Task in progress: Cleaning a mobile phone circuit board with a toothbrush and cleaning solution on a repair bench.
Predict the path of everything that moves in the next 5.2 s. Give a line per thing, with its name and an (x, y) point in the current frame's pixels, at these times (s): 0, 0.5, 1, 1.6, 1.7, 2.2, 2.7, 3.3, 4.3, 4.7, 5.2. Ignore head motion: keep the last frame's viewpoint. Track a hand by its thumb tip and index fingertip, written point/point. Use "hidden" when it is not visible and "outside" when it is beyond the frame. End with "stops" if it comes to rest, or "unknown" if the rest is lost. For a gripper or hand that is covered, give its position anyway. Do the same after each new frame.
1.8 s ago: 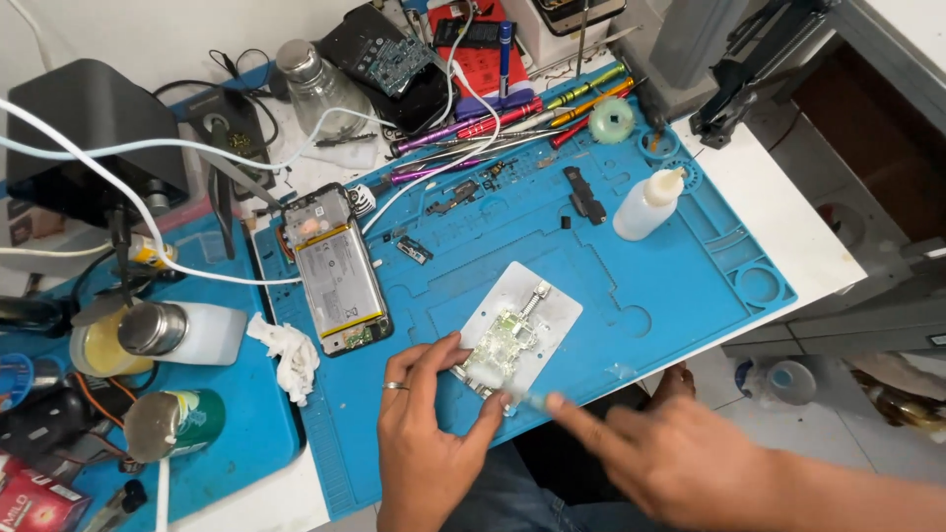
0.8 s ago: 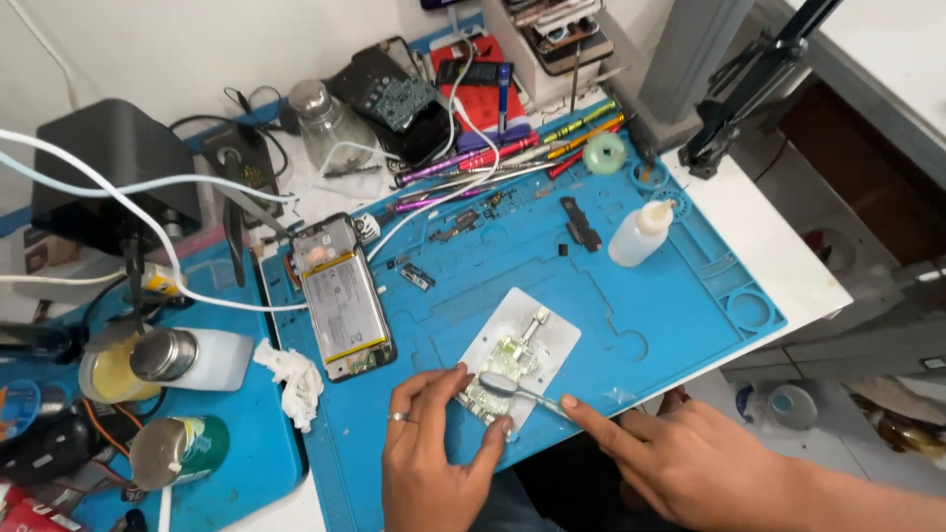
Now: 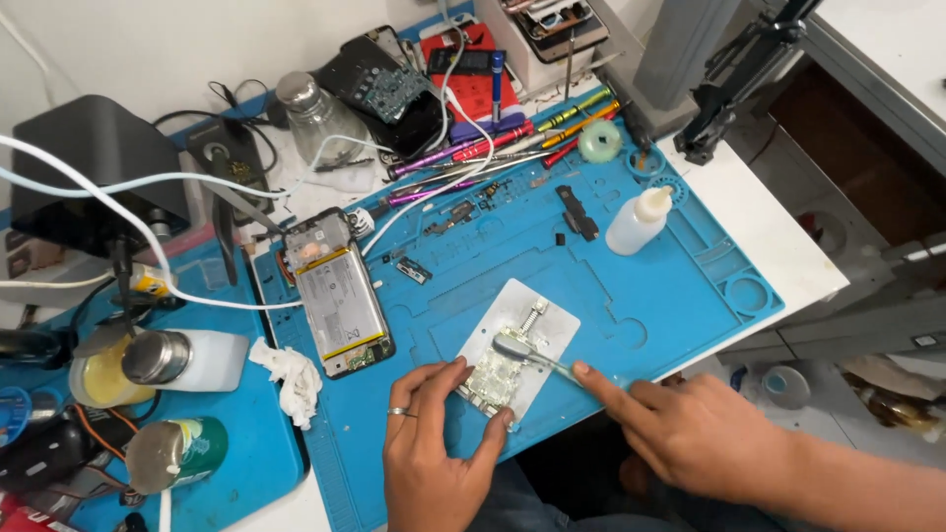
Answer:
translucent green toothbrush: (559, 368) (543, 403) (537, 418) (564, 371) (563, 380) (572, 375) (576, 360) (558, 393) (550, 367) (535, 414) (542, 404)
right hand: (623, 427)/(582, 368) (619, 467)/(574, 402) (612, 473)/(562, 422) (634, 433)/(588, 368) (622, 472)/(589, 381) (642, 440)/(602, 376) (644, 425)/(604, 364) (623, 481)/(585, 395) (618, 422)/(570, 365) (615, 473)/(559, 412) (615, 482)/(565, 404)

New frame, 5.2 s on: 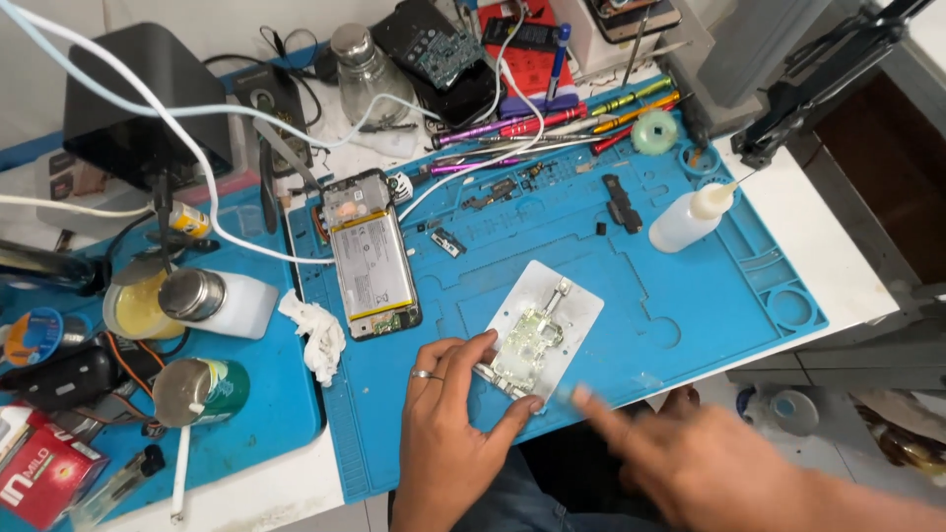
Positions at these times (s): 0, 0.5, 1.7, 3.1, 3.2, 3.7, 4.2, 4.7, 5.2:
translucent green toothbrush: (562, 393) (581, 370) (560, 410) (555, 409) (565, 383) (555, 403) (578, 367) (583, 343) (578, 357)
right hand: (627, 479)/(587, 395) (648, 458)/(607, 369) (633, 475)/(586, 420) (654, 467)/(581, 414) (626, 471)/(587, 382) (649, 459)/(579, 411) (626, 469)/(599, 368) (621, 459)/(606, 342) (624, 467)/(600, 357)

